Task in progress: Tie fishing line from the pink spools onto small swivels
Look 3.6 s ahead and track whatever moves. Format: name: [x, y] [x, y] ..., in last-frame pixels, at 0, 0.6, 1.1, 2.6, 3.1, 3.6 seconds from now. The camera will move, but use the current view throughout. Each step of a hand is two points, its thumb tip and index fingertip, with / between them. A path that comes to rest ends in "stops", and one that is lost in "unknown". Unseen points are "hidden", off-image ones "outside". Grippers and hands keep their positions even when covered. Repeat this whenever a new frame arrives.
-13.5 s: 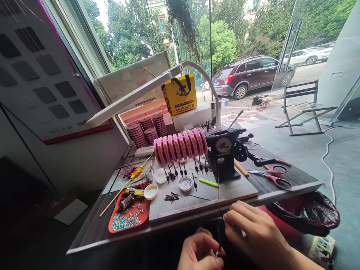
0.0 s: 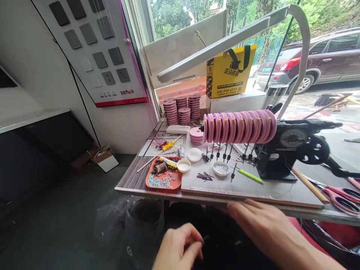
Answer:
left hand: [195, 232]/[200, 241] [184, 175]/[187, 178] [189, 177]/[193, 177] [200, 173]/[208, 168] [178, 205]/[180, 190] [202, 255]/[200, 235]
right hand: [237, 210]/[233, 218] [238, 172]/[229, 173] [235, 169]/[223, 167] unknown

